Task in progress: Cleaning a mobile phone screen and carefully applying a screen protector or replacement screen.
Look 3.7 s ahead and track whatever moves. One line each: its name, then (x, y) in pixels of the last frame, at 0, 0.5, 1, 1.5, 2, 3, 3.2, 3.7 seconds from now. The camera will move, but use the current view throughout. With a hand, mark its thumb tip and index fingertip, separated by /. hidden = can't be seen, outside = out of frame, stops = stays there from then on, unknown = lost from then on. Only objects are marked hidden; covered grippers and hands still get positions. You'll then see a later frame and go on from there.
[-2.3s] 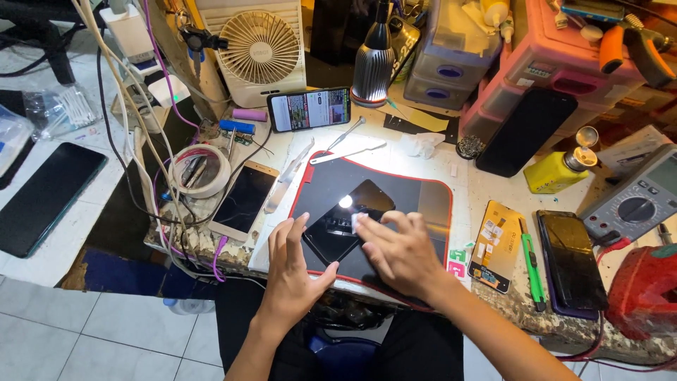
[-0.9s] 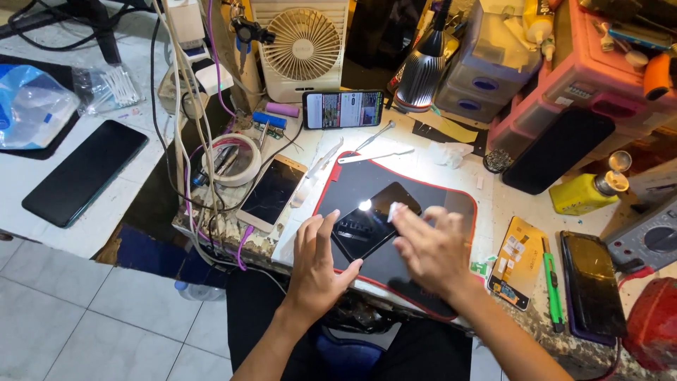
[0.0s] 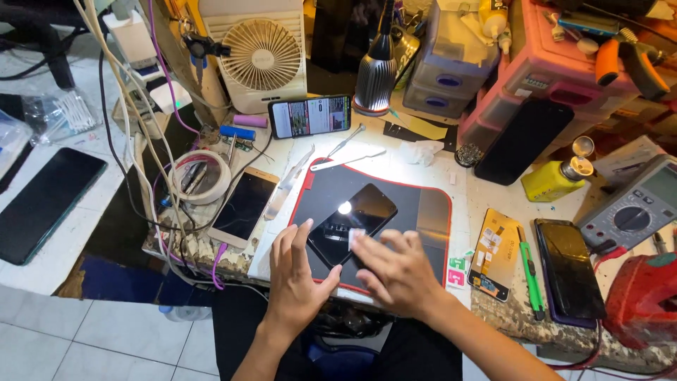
small white cleaning wipe: (357, 237) (353, 226) (370, 207) (369, 202) (344, 232) hidden hidden hidden
left hand: (339, 266)/(310, 223) (338, 267)/(311, 222) (338, 264)/(309, 222) (338, 265)/(306, 223) (314, 270)/(305, 221) (303, 269)/(293, 222) (315, 271)/(300, 221) (334, 273)/(308, 222)
right hand: (358, 274)/(352, 243) (362, 255)/(348, 232) (372, 228)/(366, 207) (371, 222)/(365, 203) (344, 262)/(341, 235) (329, 344)/(324, 341) (335, 322)/(328, 312) (341, 326)/(332, 312)

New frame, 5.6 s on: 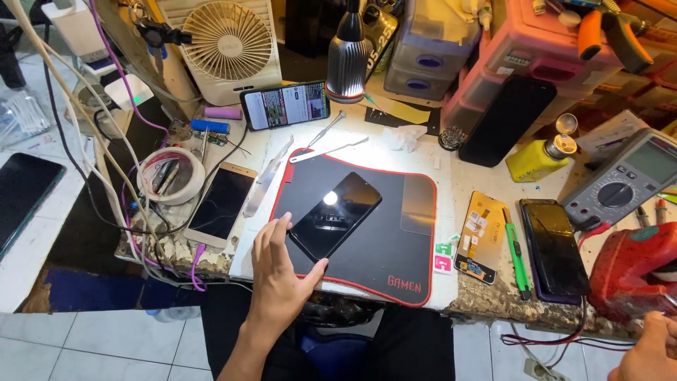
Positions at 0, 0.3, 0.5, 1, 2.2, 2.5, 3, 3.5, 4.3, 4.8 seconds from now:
small piece of clear tape: hidden hidden hidden (377, 189) (372, 184) (373, 189) (377, 178) (423, 176) (403, 178) (366, 219)
left hand: (323, 262)/(289, 216) (325, 260)/(292, 214) (324, 261)/(289, 217) (325, 261)/(291, 217) (324, 260)/(289, 216) (323, 259)/(288, 217) (323, 261)/(289, 215) (323, 258)/(285, 213) (344, 263)/(298, 224) (347, 262)/(302, 225)
right hand: (660, 313)/(653, 319) (594, 361)/(653, 315) (459, 239)/(458, 250) (387, 181)/(400, 198) (381, 173)/(397, 190) (378, 179)/(395, 194) (383, 170)/(402, 184) (427, 159)/(420, 174) (415, 179)/(412, 188) (370, 215)/(394, 229)

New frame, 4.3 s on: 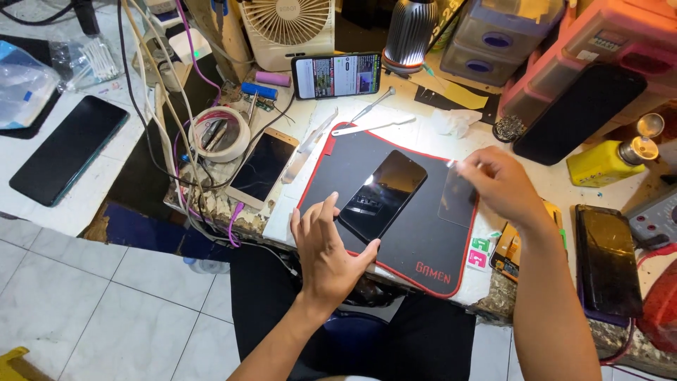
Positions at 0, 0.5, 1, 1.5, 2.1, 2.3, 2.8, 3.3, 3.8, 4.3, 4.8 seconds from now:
black smartphone: (382, 197) (383, 199) (381, 199) (381, 199) (382, 199) (381, 199) (380, 200) (371, 207) (371, 207) (379, 194) (379, 194)
small piece of clear tape: (450, 164) (404, 201) (402, 193) (398, 199) (435, 176) (426, 181) (444, 174) (445, 174) (446, 174) (446, 175) hidden
left hand: (375, 242)/(335, 196) (378, 241)/(339, 198) (378, 241)/(338, 199) (378, 241)/(338, 199) (379, 241)/(337, 199) (378, 242)/(337, 199) (375, 242)/(336, 200) (362, 254)/(325, 212) (363, 253)/(323, 210) (378, 237)/(338, 192) (377, 239)/(338, 193)
right hand: (464, 166)/(458, 176) (408, 198)/(432, 216) (408, 189)/(430, 208) (402, 192)/(428, 212) (442, 171)/(465, 195) (436, 176)/(451, 200) (452, 170)/(471, 192) (455, 170)/(465, 195) (455, 170)/(471, 193) (456, 170)/(469, 195) (414, 300)/(423, 306)

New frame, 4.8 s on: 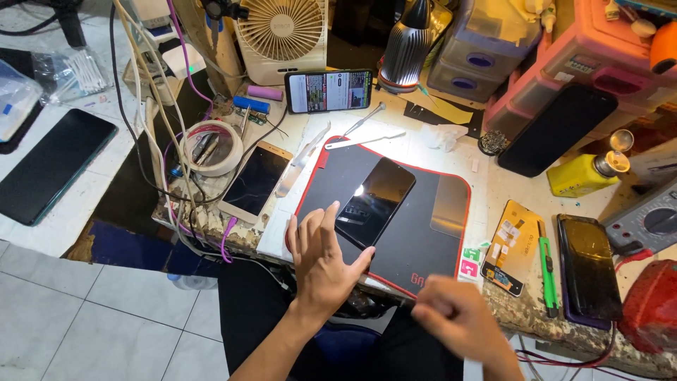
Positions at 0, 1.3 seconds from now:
right hand: (413, 309)/(421, 315) (480, 327)/(490, 352)

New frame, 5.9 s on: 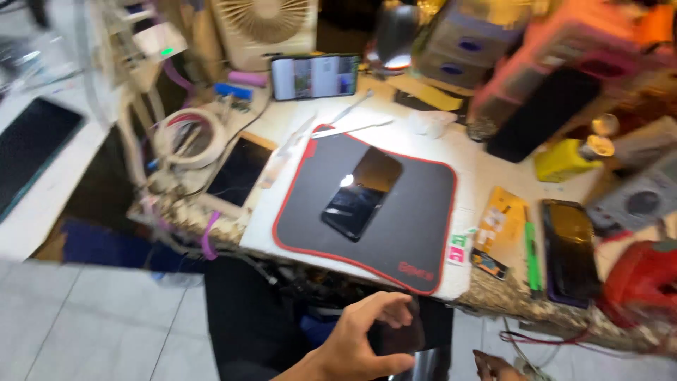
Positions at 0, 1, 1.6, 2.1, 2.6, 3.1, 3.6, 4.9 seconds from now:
clear glass screen protector: (400, 328) hidden hidden hidden hidden (302, 260) (289, 250) (291, 244)
left hand: (408, 361)/(406, 299) (241, 230)/(273, 200) (264, 199)/(295, 187) (269, 208)/(302, 191) (313, 207)/(346, 187) (281, 216)/(314, 192) (274, 206)/(306, 186) (285, 210)/(316, 192)
right hand: (484, 353)/(480, 352) (674, 284)/(653, 275) outside outside outside (641, 282)/(645, 294) (594, 305)/(586, 314) (338, 218)/(351, 223)

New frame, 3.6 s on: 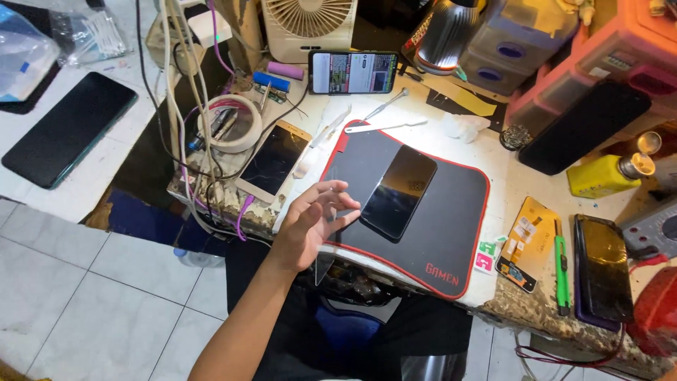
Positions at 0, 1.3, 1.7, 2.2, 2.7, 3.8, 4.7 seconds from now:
clear glass screen protector: (326, 246) (328, 240) (327, 240) (328, 238) (335, 234) (331, 244) (334, 236)
right hand: (625, 331)/(615, 340) (371, 219)/(384, 225) (372, 222)/(383, 225) (398, 230)/(399, 235) (407, 251)/(416, 257) (372, 218)/(384, 218) (417, 308)/(421, 320)

